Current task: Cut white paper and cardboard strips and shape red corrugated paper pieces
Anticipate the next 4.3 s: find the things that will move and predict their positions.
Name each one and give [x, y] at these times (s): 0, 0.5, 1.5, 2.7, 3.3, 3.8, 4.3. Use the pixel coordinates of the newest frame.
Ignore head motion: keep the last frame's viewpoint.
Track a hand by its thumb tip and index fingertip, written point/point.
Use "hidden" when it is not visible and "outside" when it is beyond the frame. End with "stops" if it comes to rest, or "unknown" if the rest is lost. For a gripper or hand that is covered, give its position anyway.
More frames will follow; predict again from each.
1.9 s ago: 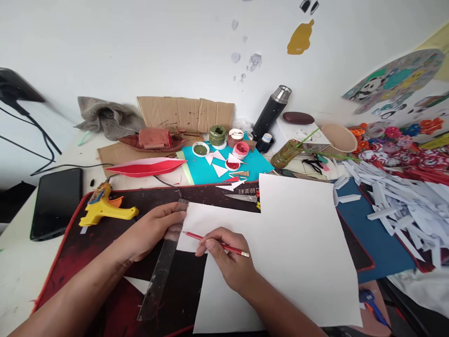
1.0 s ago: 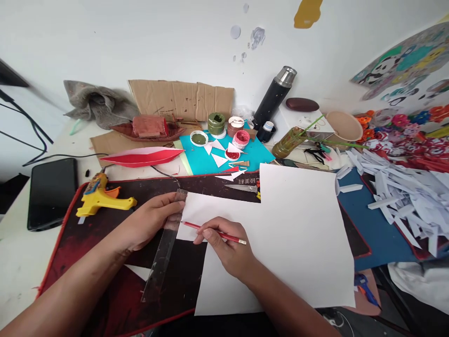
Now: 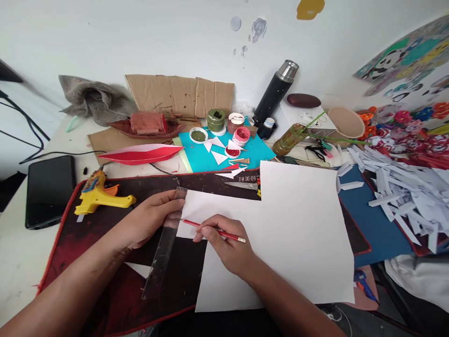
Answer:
metal ruler: [165, 243] [167, 242] [151, 258] [125, 258] [150, 276] stops
red pencil: [213, 230] [215, 230] [226, 223] [248, 204] [249, 202] [246, 206] [243, 210]
large white paper sheet: [283, 238] [283, 238] [283, 238] [283, 238] [283, 238] [283, 238] [283, 251]
left hand: [193, 202]/[192, 202] [193, 202]/[192, 202] [194, 201]/[191, 203] [159, 187]/[162, 191] [170, 198]/[169, 183] [203, 199]/[205, 187] [209, 199]/[207, 198]
right hand: [202, 227]/[196, 236] [205, 225]/[199, 235] [219, 216]/[211, 225] [250, 193]/[239, 204] [255, 191]/[243, 202] [250, 191]/[241, 207] [250, 194]/[240, 212]

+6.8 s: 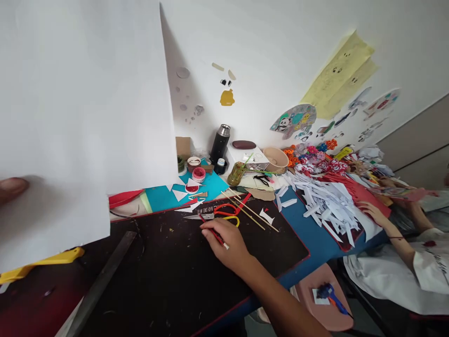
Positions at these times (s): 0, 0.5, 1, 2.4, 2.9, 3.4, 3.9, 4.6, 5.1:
red pencil: [217, 236] [215, 189] [208, 190] stops
large white paper sheet: hidden hidden hidden hidden hidden hidden [40, 50] [90, 109] [94, 120]
red and yellow scissors: [213, 216] [213, 216] [216, 217] [199, 246] [189, 245] [183, 248] [181, 256] [175, 246] [175, 248]
right hand: [204, 230]/[199, 231] [219, 195]/[212, 184] [228, 223]/[217, 215] [201, 253]/[191, 257] [198, 245]/[179, 251] [185, 269]/[167, 248] [171, 270]/[162, 259] [159, 261]/[158, 251] [159, 260]/[158, 252]

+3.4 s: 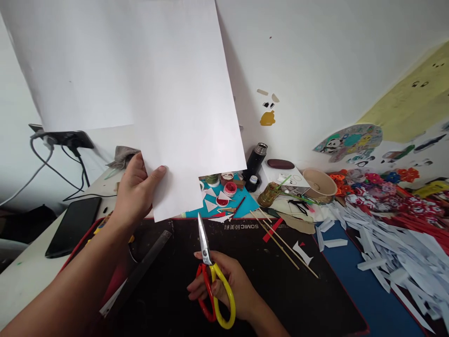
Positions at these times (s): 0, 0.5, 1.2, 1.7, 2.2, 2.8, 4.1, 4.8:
large white paper sheet: [151, 84] [156, 100] [167, 121] [168, 124] [170, 125] [171, 128] [169, 125] [167, 125]
red and yellow scissors: [208, 263] [205, 270] [201, 257] [200, 258] [201, 259] stops
left hand: [170, 166]/[161, 152] [169, 174]/[160, 162] [173, 183]/[163, 170] [174, 185]/[164, 172] [176, 187]/[166, 172] [177, 188]/[167, 176] [177, 189]/[166, 178] [177, 189]/[165, 179]
right hand: [209, 287]/[194, 257] [196, 283]/[188, 267] [187, 269]/[187, 258] [186, 268]/[186, 259] [186, 268]/[187, 261] [187, 266]/[187, 260] [188, 268]/[190, 265] [188, 267]/[190, 265]

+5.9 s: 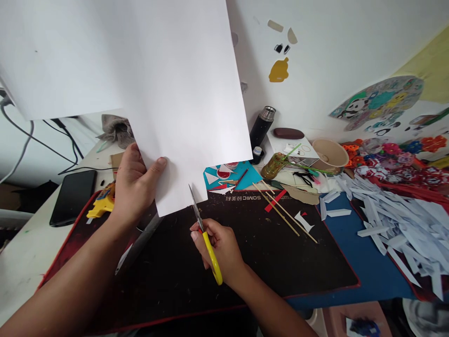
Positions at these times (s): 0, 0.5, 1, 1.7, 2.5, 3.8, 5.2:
large white paper sheet: [147, 70] [148, 70] [150, 70] [151, 72] [156, 77] [149, 66] [158, 88]
red and yellow scissors: [203, 229] [203, 230] [203, 230] [205, 234] [205, 234] [200, 238] [204, 231]
left hand: [168, 158]/[156, 145] [169, 158]/[157, 145] [170, 158]/[158, 146] [173, 162]/[162, 150] [174, 163]/[162, 151] [171, 160]/[160, 149] [178, 173]/[170, 162]
right hand: [189, 232]/[190, 234] [189, 233]/[190, 234] [188, 235]/[190, 233] [189, 237]/[194, 240] [192, 234]/[200, 245] [184, 265]/[186, 238] [190, 232]/[189, 237]

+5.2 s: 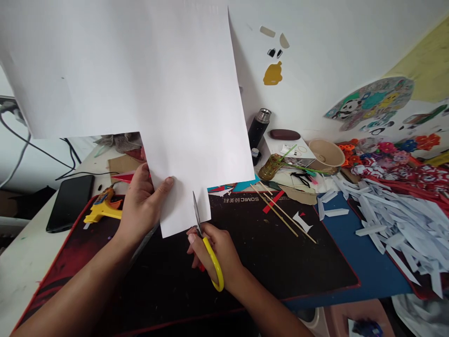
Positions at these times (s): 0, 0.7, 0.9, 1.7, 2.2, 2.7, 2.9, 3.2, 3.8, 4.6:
left hand: [174, 176]/[167, 166] [174, 176]/[164, 166] [173, 176]/[164, 166] [174, 175]/[164, 163] [175, 175]/[164, 164] [177, 175]/[166, 165] [178, 175]/[167, 165] [177, 175]/[166, 165] [164, 151]/[163, 144] [163, 154]/[160, 148]
right hand: [188, 235]/[187, 240] [188, 232]/[190, 243] [188, 232]/[191, 244] [190, 231]/[193, 242] [190, 230]/[193, 241] [188, 232]/[195, 241] [189, 232]/[196, 241] [190, 231]/[198, 242] [189, 234]/[193, 246] [175, 266]/[185, 243]

